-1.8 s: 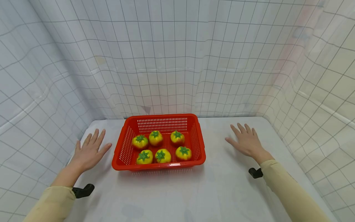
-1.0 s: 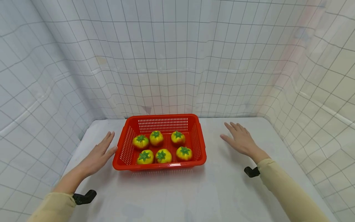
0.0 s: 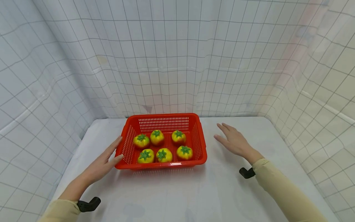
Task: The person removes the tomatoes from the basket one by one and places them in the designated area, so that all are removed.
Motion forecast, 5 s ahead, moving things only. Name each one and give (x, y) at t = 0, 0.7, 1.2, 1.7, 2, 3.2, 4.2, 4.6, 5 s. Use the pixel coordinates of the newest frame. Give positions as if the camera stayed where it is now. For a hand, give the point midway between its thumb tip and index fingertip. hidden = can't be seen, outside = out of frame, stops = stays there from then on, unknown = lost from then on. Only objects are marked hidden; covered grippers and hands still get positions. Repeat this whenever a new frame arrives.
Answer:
left hand: (117, 146) (117, 153) stops
right hand: (211, 130) (206, 129) (196, 124) (183, 120) (175, 121) (171, 136) (166, 138) stops

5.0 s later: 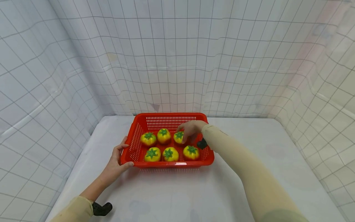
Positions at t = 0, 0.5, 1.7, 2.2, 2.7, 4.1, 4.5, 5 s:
yellow-red tomato with green stem: (180, 138) (179, 136) (188, 120) (202, 113) (215, 113) (227, 133) (227, 135) (227, 136)
right hand: (173, 138) (173, 137) (183, 120) (197, 114) (211, 112) (222, 132) (222, 134) (222, 136)

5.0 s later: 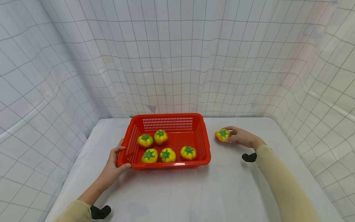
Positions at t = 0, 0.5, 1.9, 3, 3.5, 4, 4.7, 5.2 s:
right hand: (218, 135) (217, 136) (219, 136) (223, 122) (205, 116) (180, 121) (162, 129) (159, 133)

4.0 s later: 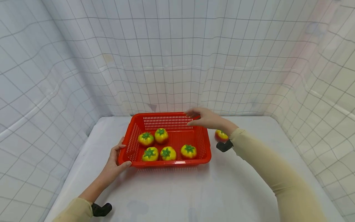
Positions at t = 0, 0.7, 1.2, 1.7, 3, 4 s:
right hand: (181, 120) (163, 128) (159, 131) (159, 132) (158, 137) (157, 138)

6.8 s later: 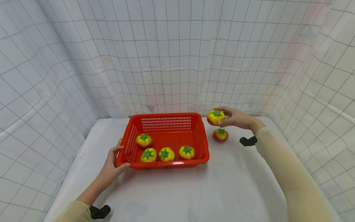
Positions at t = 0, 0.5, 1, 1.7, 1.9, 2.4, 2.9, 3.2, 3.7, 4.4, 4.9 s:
yellow-red tomato with green stem: (216, 118) (229, 121) (239, 126) (241, 133) (241, 134) (241, 135) stops
right hand: (211, 118) (225, 120) (233, 126) (236, 133) (236, 134) (236, 134) (236, 135) (236, 135) (237, 135) (241, 136) (250, 131)

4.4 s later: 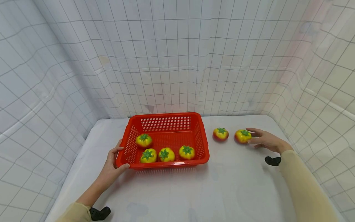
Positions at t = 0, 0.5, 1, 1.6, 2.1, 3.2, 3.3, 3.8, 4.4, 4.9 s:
right hand: (241, 136) (250, 130) (242, 122) (217, 119) (196, 121) (152, 128) (149, 129) (144, 134) (143, 137) (142, 139)

